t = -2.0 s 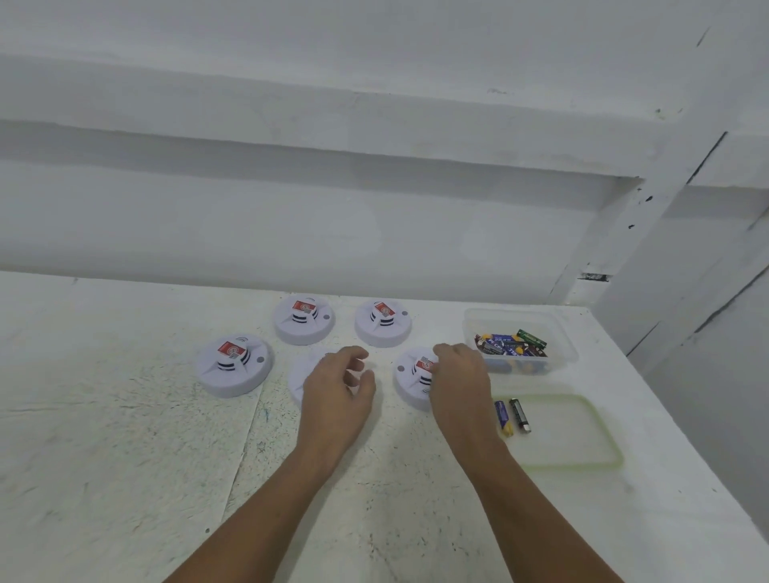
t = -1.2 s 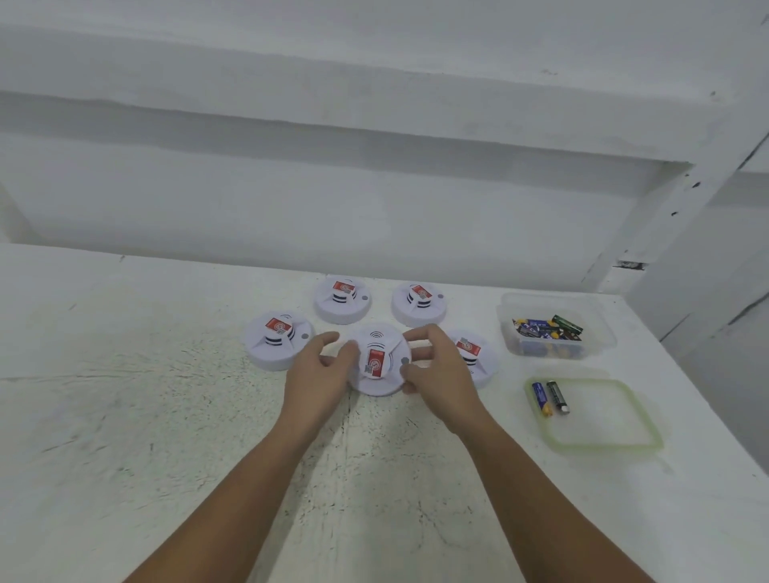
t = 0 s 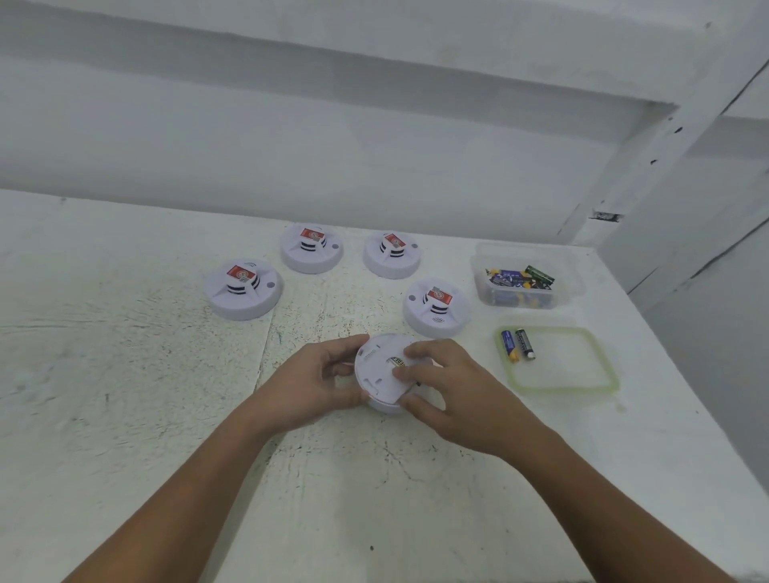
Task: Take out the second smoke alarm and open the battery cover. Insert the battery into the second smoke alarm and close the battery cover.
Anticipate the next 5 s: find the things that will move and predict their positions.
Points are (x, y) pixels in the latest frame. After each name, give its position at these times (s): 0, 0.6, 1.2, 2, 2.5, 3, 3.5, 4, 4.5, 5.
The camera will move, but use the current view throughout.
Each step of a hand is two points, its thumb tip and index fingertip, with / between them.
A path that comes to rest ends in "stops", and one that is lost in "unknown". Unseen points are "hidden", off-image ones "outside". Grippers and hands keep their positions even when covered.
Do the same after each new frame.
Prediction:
white battery cover plate: (393, 364) (393, 362) (400, 361) (396, 354) (401, 359) (453, 345) (464, 370) (469, 375) (475, 382) (484, 390)
black battery: hidden hidden hidden hidden hidden (411, 362) (411, 362) (411, 364) (418, 359) (425, 354)
left hand: (375, 397)/(385, 340) (406, 426)/(394, 339) (414, 434)/(397, 341) (403, 421)/(397, 332) stops
right hand: (399, 396)/(392, 371) (401, 380)/(391, 354) (408, 385)/(401, 373) (413, 374)/(388, 362) (406, 388)/(398, 373) (420, 355)/(421, 355) (449, 388)/(453, 371) (411, 350)/(402, 350) (399, 345)/(401, 349) (427, 332)/(427, 325)

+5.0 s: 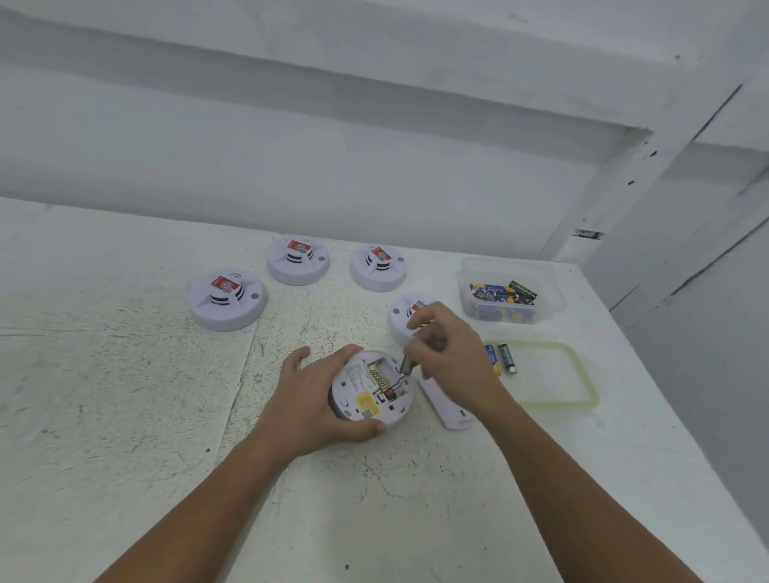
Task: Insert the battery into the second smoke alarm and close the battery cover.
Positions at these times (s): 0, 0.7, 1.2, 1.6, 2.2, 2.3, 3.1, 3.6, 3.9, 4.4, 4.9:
black battery: (406, 365) (516, 363) stops
green and yellow battery: (380, 381) (380, 381) (380, 381) (379, 378) (377, 376) (377, 375) (435, 351) (510, 357) stops
black and silver battery: hidden hidden hidden hidden hidden hidden hidden hidden hidden (482, 286) (490, 266)
right hand: (409, 343)/(409, 336) (504, 369)/(501, 375) (499, 324)/(491, 320) (386, 378)/(382, 379) (400, 391)/(393, 381) (409, 398)/(402, 387) (441, 358)/(436, 348) (517, 357)/(508, 353) (521, 347)/(512, 349) (491, 292)/(480, 286) (493, 269)/(487, 258)

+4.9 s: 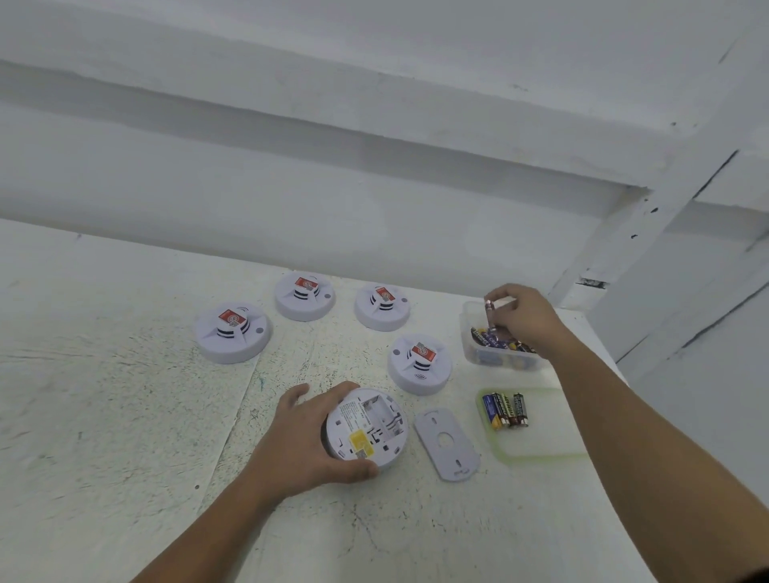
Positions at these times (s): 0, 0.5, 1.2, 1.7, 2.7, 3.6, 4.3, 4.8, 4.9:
black and silver battery: (490, 314) (395, 396) (382, 429) (379, 426) stops
black and silver battery: hidden hidden hidden hidden hidden (477, 329) (478, 308) (398, 388) (391, 397)
left hand: (381, 472)/(371, 401) (385, 471)/(373, 393) (380, 480)/(367, 394) (383, 489)/(369, 395) (383, 485)/(369, 391) (383, 480)/(372, 401) stops
right hand: (494, 317)/(488, 306) (396, 400)/(406, 386) (391, 442)/(379, 427) (390, 434)/(382, 428) (389, 432)/(372, 416) (485, 336)/(475, 333) (479, 308)/(474, 294) (393, 380)/(392, 368) (385, 393)/(384, 378)

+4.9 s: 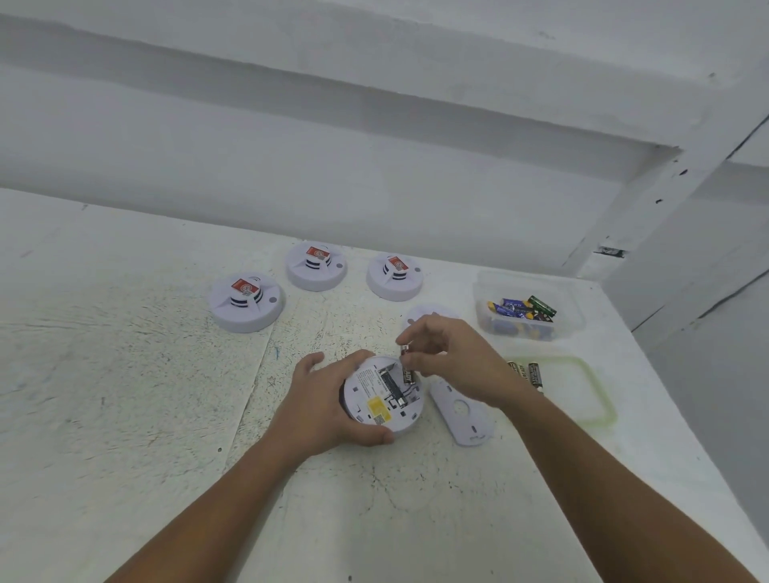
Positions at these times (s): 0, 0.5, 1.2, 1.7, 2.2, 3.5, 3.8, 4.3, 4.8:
white battery cover plate: (461, 411) (461, 411) (461, 411) (461, 411) (461, 411) (402, 380) (380, 391) (384, 387) (377, 384)
black and silver battery: (407, 364) (402, 383) (402, 387) (401, 386) (401, 385) hidden hidden hidden hidden
left hand: (400, 442)/(388, 368) (399, 433)/(384, 359) (400, 433)/(379, 355) (399, 435)/(380, 362) (394, 434)/(376, 346) (388, 460)/(376, 360) (384, 459)/(377, 363) (385, 451)/(368, 365) (386, 451)/(369, 364)
right hand: (401, 360)/(399, 346) (394, 366)/(391, 363) (392, 371)/(391, 370) (390, 374)/(396, 363) (406, 368)/(418, 372) (409, 401)/(422, 398) (387, 416)/(376, 392) (393, 410)/(365, 393) (390, 407)/(364, 397)

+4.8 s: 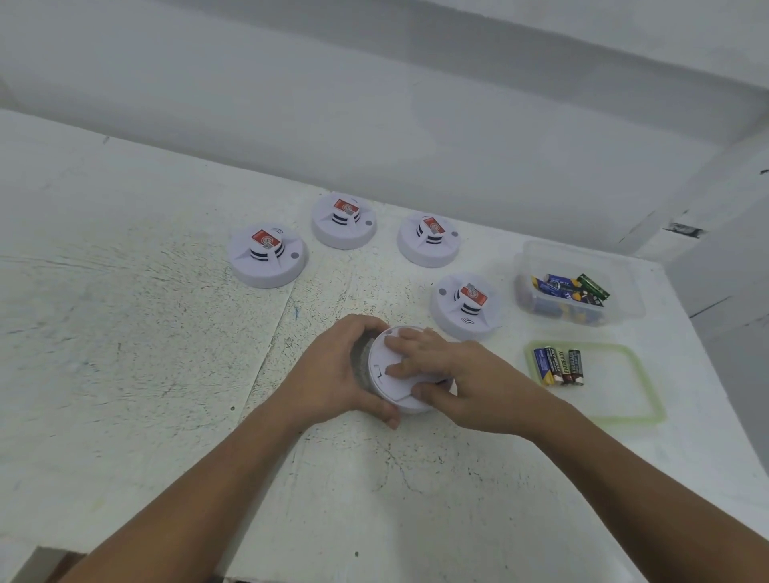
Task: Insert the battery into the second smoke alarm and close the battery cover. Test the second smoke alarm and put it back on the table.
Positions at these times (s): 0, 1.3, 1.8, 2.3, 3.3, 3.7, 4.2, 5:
white round smoke alarm: (402, 369) (401, 368) (412, 356) (399, 335) (394, 340) (393, 340) (388, 334) (388, 335)
left hand: (406, 430)/(395, 336) (399, 425)/(397, 338) (404, 369)/(393, 323) (367, 333)/(372, 315) (358, 334)/(366, 321) (357, 334)/(363, 321) (353, 331)/(360, 306) (365, 341)/(363, 305)
right hand: (414, 384)/(386, 369) (404, 382)/(381, 357) (427, 385)/(412, 335) (425, 328)/(415, 299) (422, 333)/(409, 311) (421, 335)/(410, 310) (417, 341)/(420, 310) (419, 342)/(419, 319)

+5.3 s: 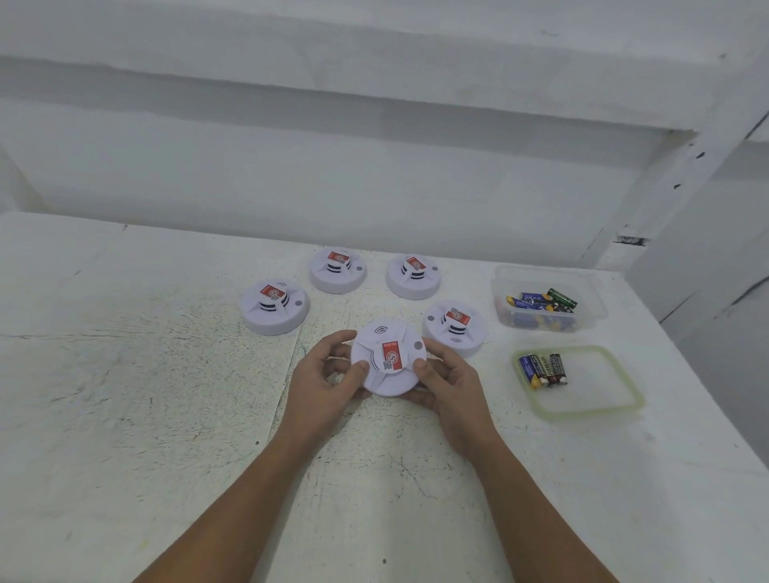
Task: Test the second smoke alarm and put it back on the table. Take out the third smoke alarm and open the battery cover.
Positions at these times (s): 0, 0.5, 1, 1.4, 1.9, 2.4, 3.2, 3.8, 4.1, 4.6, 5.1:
white round smoke alarm: (388, 357) (388, 356) (388, 356) (384, 352) (374, 344) (362, 320) stops
white round smoke alarm: (274, 305) (274, 305) (274, 305) (274, 305) (274, 305) (274, 305) (274, 305) (274, 298) (305, 305) (416, 379) (434, 399)
left hand: (364, 363)/(360, 335) (365, 360)/(360, 341) (364, 359)/(357, 345) (359, 354)/(353, 339) (348, 345)/(344, 327) (338, 316)/(332, 305) (239, 301)/(233, 301) (237, 292)/(242, 284) (265, 276)/(266, 283) (389, 388)/(390, 365) (410, 430)/(416, 371)
right hand: (415, 361)/(412, 339) (414, 362)/(414, 338) (413, 364)/(416, 339) (408, 363)/(412, 336) (398, 355)/(403, 326) (382, 318)/(380, 328) (313, 297)/(319, 300) (286, 280)/(295, 282) (318, 278)/(326, 284) (432, 373)/(423, 367) (440, 416)/(435, 399)

